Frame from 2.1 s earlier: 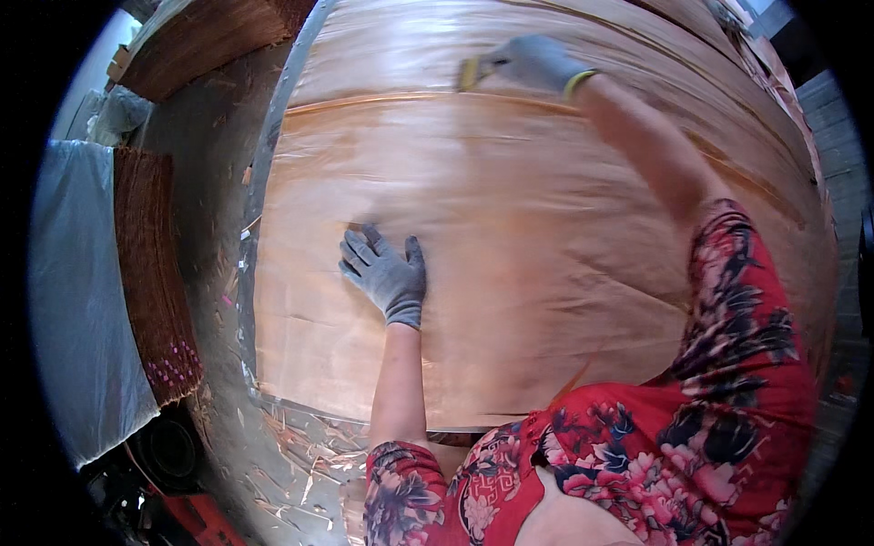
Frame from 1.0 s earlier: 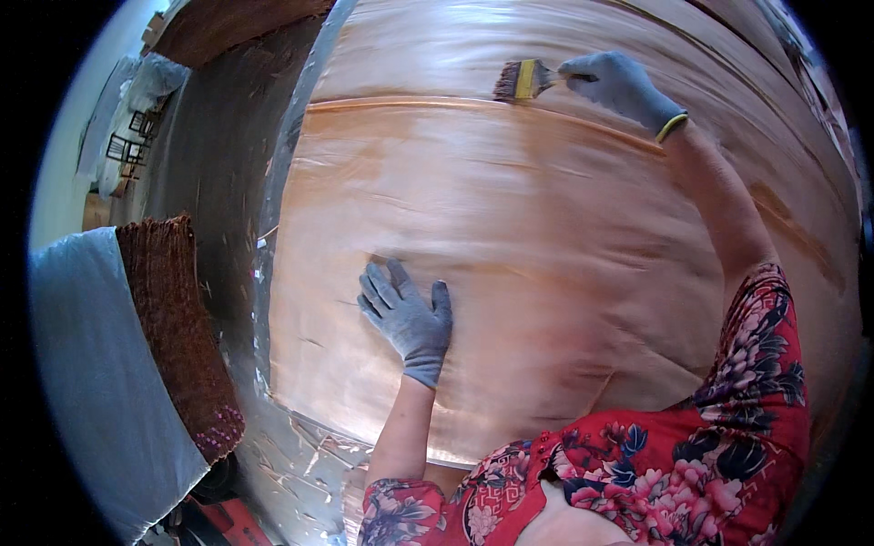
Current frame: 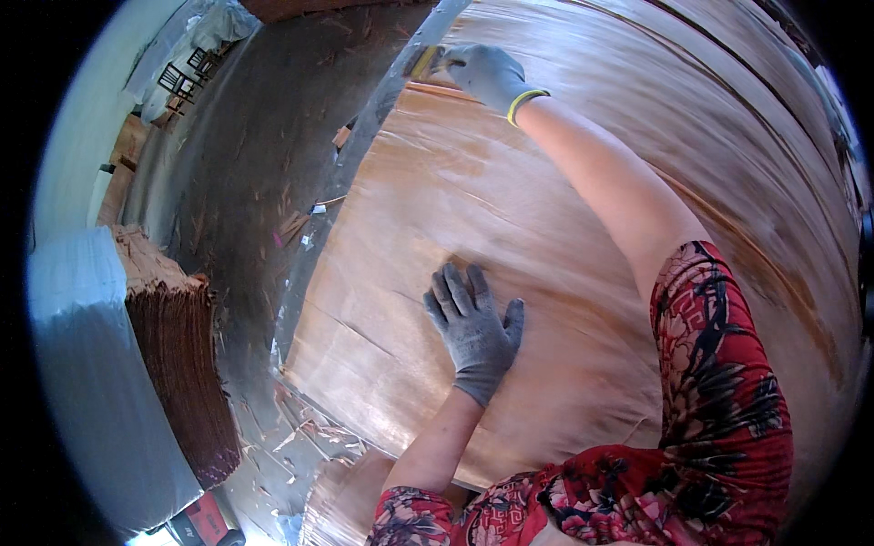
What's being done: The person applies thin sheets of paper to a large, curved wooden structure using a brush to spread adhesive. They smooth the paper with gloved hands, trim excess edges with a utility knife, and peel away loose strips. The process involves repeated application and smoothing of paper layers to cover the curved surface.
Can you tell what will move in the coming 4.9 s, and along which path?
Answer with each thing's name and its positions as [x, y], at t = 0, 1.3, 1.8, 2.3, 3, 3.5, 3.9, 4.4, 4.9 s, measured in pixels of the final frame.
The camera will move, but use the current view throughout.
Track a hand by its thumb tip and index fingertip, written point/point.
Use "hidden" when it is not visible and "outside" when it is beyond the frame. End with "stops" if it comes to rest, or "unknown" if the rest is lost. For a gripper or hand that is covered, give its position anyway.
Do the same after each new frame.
paintbrush with yellow band: [432, 60] [677, 176] [808, 307] [719, 183] [747, 209] [821, 310] [800, 300] [768, 273] [784, 341]
right hand: [459, 68]/[453, 65] [693, 194]/[693, 185] [817, 311]/[815, 313] [727, 200]/[724, 190] [757, 220]/[753, 215] [824, 319]/[822, 318] [801, 318]/[803, 316] [756, 295]/[761, 291] [789, 347]/[791, 347]

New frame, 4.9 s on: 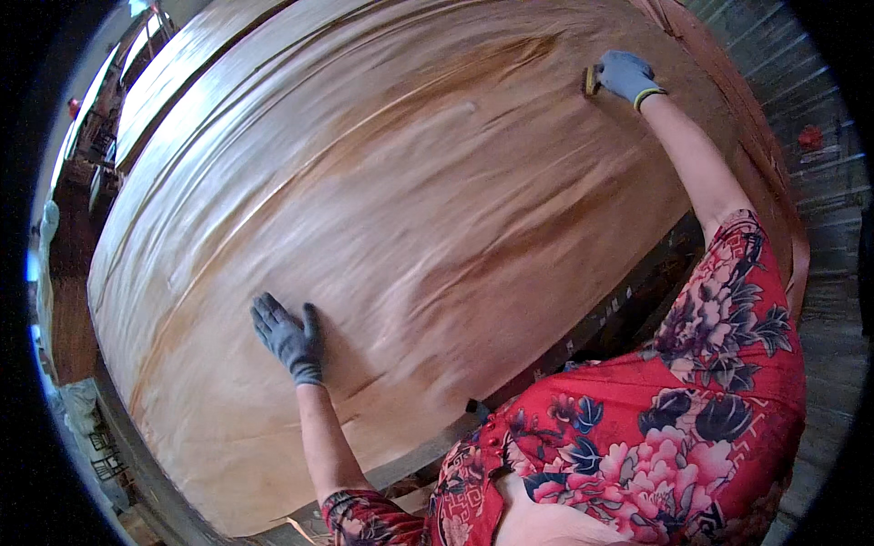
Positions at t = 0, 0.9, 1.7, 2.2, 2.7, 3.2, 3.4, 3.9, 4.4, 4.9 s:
paintbrush with yellow band: [593, 78] [522, 14] [338, 430] [432, 400] [564, 375] [635, 399] [645, 391] [711, 331] [735, 253] [728, 173]
left hand: [306, 306]/[265, 294] [346, 277]/[302, 253] [315, 385]/[286, 364] [397, 500]/[371, 487] [419, 505]/[408, 489] [502, 349]/[486, 310] [530, 287]/[506, 249] [502, 298]/[494, 265] [486, 306]/[458, 288] [601, 230]/[580, 226]
right hand: [602, 73]/[606, 70] [535, 15]/[541, 17] [366, 425]/[361, 414] [475, 395]/[470, 375] [587, 381]/[582, 369] [642, 425]/[636, 423] [648, 416]/[641, 415] [713, 359]/[707, 356] [743, 274]/[739, 279] [735, 192]/[728, 187]

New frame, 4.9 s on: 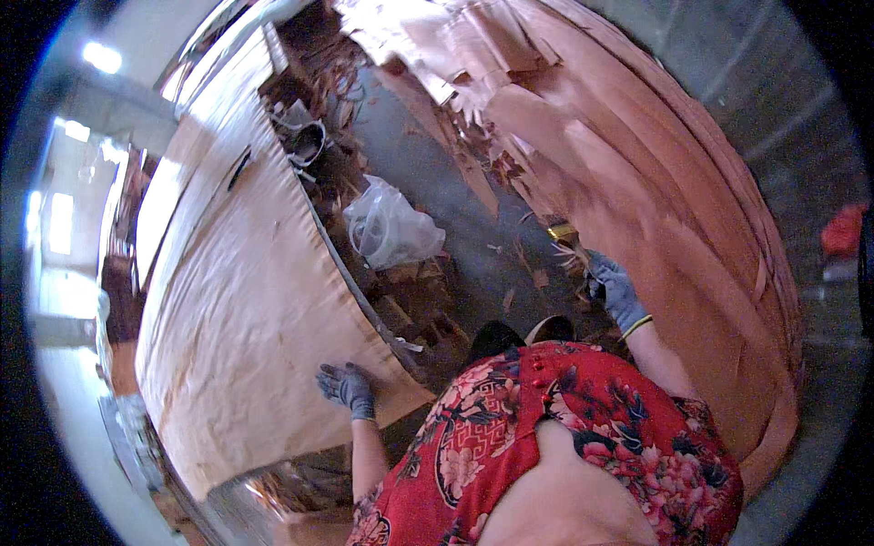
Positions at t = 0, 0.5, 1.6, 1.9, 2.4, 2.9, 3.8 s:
paintbrush with yellow band: [569, 240] [459, 156] [301, 142] [288, 145] [305, 132] stops
large thin tan veneer sheet: [246, 328] [246, 328] [246, 328] [246, 328] [246, 328] [246, 328] [246, 370]
left hand: [349, 365]/[321, 367] [370, 395]/[340, 397] [400, 391]/[424, 438] [392, 355]/[408, 399] [433, 441]/[471, 453] [461, 457]/[468, 472] [432, 452]/[435, 442]
right hand: [592, 267]/[586, 256] [495, 157]/[488, 158] [326, 137]/[314, 131] [302, 144]/[294, 143] [286, 142]/[287, 144] [293, 121]/[295, 125] [268, 144]/[280, 147]

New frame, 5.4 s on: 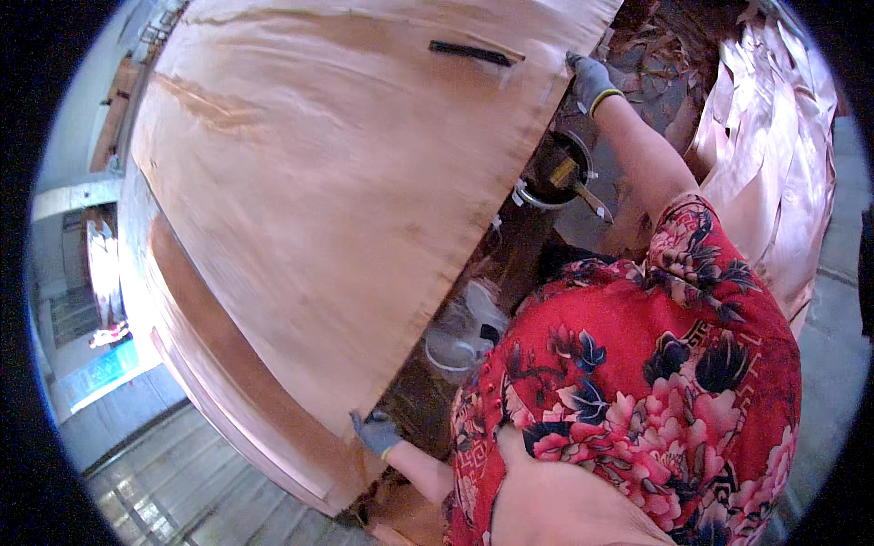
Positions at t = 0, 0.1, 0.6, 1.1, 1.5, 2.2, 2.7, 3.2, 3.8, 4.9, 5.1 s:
large thin tan veneer sheet: [287, 205] [300, 178] [297, 189] [332, 244] [297, 180] [285, 182] [259, 227] stops
left hand: [351, 405]/[361, 400] [351, 383]/[364, 384] [337, 387]/[341, 383] [353, 399]/[357, 393] [356, 401]/[362, 388] [358, 393]/[363, 387] [375, 422]/[379, 415] [364, 376]/[338, 379] [363, 375]/[339, 371] [326, 456]/[329, 451] [275, 426]/[278, 421]
right hand: [570, 51]/[566, 55] [591, 41]/[585, 46] [563, 59]/[561, 50] [570, 51]/[562, 57] [562, 64]/[562, 61] [568, 62]/[570, 58] [572, 61]/[565, 68] [361, 243]/[344, 218] [325, 292]/[309, 265] [318, 273]/[314, 248] [310, 268]/[313, 247]

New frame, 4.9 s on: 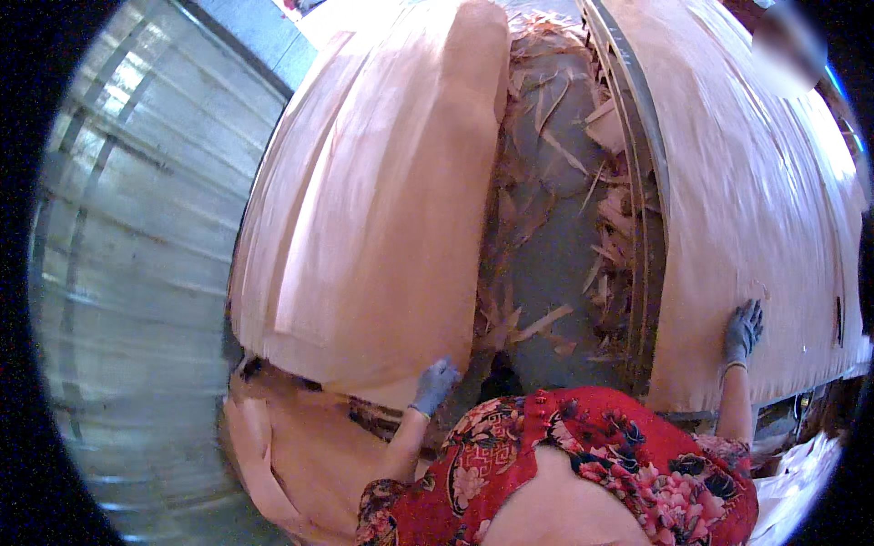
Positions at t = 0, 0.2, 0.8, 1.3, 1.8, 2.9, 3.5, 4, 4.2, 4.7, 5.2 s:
large thin tan veneer sheet: [710, 184] [710, 184] [710, 184] [710, 184] [710, 184] [710, 184] [678, 101] [650, 71] [641, 65] [643, 76] [577, 219]
left hand: [454, 367]/[452, 362] [466, 277]/[466, 275] [444, 207]/[442, 211] [496, 66]/[494, 70] outside [674, 13]/[671, 9] [691, 12]/[684, 10] outside outside outside outside
right hand: [738, 310]/[754, 301] [755, 311]/[765, 308] [674, 92]/[693, 86] [660, 77]/[681, 65] [748, 53]/[757, 55] [779, 159]/[777, 160] [734, 156]/[732, 169] [715, 127]/[717, 147] [709, 114]/[713, 137] [707, 123]/[705, 133] outside

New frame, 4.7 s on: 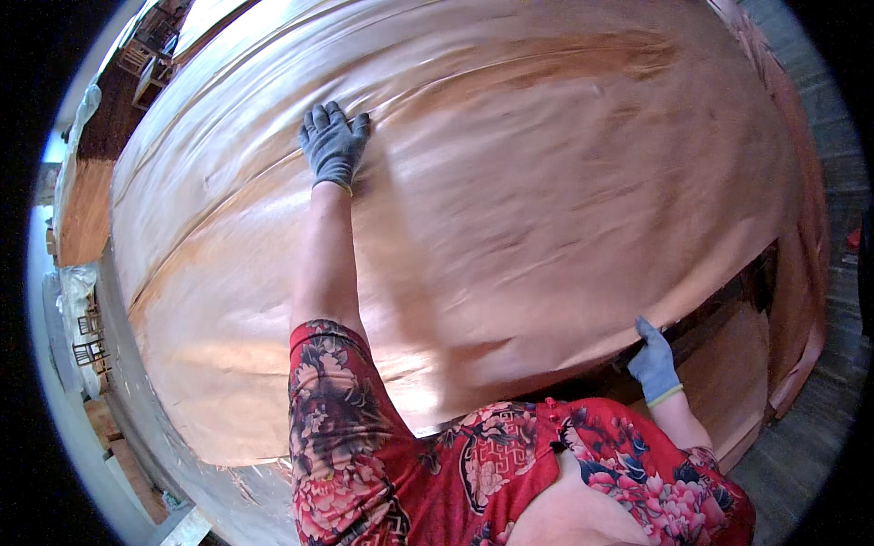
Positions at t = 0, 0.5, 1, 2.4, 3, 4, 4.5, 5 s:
left hand: [363, 118]/[330, 106] [389, 110]/[344, 91] [382, 121]/[338, 104] [268, 167]/[231, 182] [271, 160]/[237, 172] [187, 240]/[168, 247] [192, 227]/[172, 235] [185, 240]/[171, 245]
right hand: [641, 321]/[635, 312] [458, 119]/[460, 79] [581, 62]/[596, 45] [512, 78]/[519, 43] [322, 161]/[328, 115] [376, 130]/[365, 94] [222, 221]/[220, 183] [251, 198]/[244, 161]

